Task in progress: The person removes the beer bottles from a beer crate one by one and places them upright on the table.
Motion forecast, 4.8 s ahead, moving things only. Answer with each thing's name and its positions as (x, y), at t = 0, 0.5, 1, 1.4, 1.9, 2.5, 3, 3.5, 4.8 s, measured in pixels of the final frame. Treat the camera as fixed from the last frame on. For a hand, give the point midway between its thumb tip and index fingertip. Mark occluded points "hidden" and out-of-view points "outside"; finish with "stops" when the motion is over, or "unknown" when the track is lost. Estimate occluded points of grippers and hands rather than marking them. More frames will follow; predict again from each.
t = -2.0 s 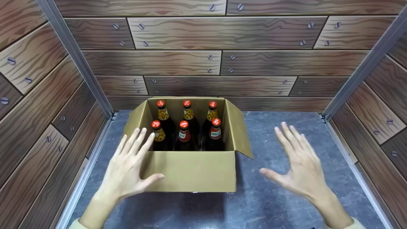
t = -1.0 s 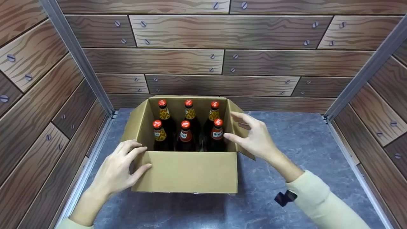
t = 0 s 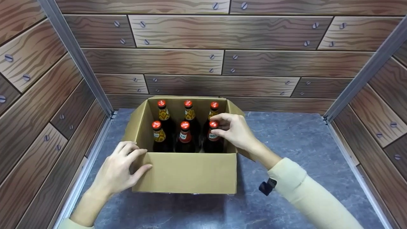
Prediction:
green beer bottle with red neck label: (214, 143) (211, 143) (212, 145) (213, 144) (211, 142) (220, 132) (224, 121) (233, 105) (280, 102)
right hand: (216, 129) (212, 132) (213, 135) (214, 133) (215, 130) (226, 111) (233, 94) (247, 72) (298, 67)

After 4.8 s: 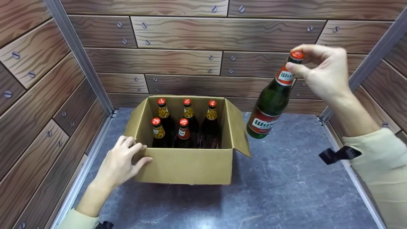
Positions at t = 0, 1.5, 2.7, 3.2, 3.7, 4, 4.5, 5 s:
green beer bottle with red neck label: (274, 99) (264, 129) stops
right hand: (291, 66) (275, 108) (276, 107) (262, 99) (231, 104) (221, 105) (216, 107) (215, 110)

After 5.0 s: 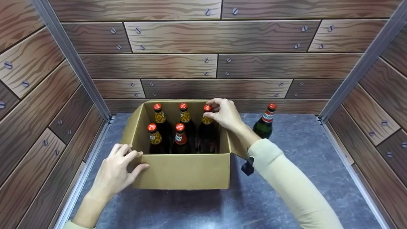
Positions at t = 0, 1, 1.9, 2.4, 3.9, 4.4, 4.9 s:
green beer bottle with yellow neck label: (207, 130) (204, 134) (205, 136) (210, 129) (230, 102) (255, 100) (286, 113)
right hand: (211, 113) (206, 121) (211, 119) (217, 108) (250, 65) (271, 62) (305, 80)

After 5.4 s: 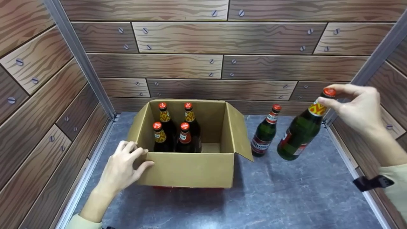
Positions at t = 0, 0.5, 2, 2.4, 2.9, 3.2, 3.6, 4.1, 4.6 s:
green beer bottle with yellow neck label: (304, 128) (302, 134) (291, 135) stops
right hand: (323, 99) (320, 109) (305, 113) (305, 114) (309, 109) (287, 109) (255, 114) (222, 124) (203, 128)

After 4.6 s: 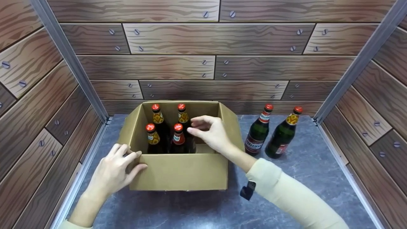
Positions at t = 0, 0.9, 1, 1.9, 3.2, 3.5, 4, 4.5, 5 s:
green beer bottle with red neck label: (179, 145) (179, 145) (179, 145) (182, 146) (200, 134) (206, 126) (215, 115) (227, 101) (252, 104)
right hand: (196, 128) (182, 133) (181, 134) (185, 137) (205, 112) (211, 101) (222, 82) (241, 61) (266, 65)

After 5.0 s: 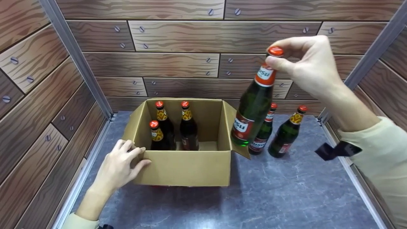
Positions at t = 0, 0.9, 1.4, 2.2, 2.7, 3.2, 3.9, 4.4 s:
green beer bottle with red neck label: (256, 102) (292, 127) (301, 141) (297, 152) stops
right hand: (271, 63) (311, 96) (320, 113) (315, 128) (315, 131) (315, 132) (307, 120) (258, 116)

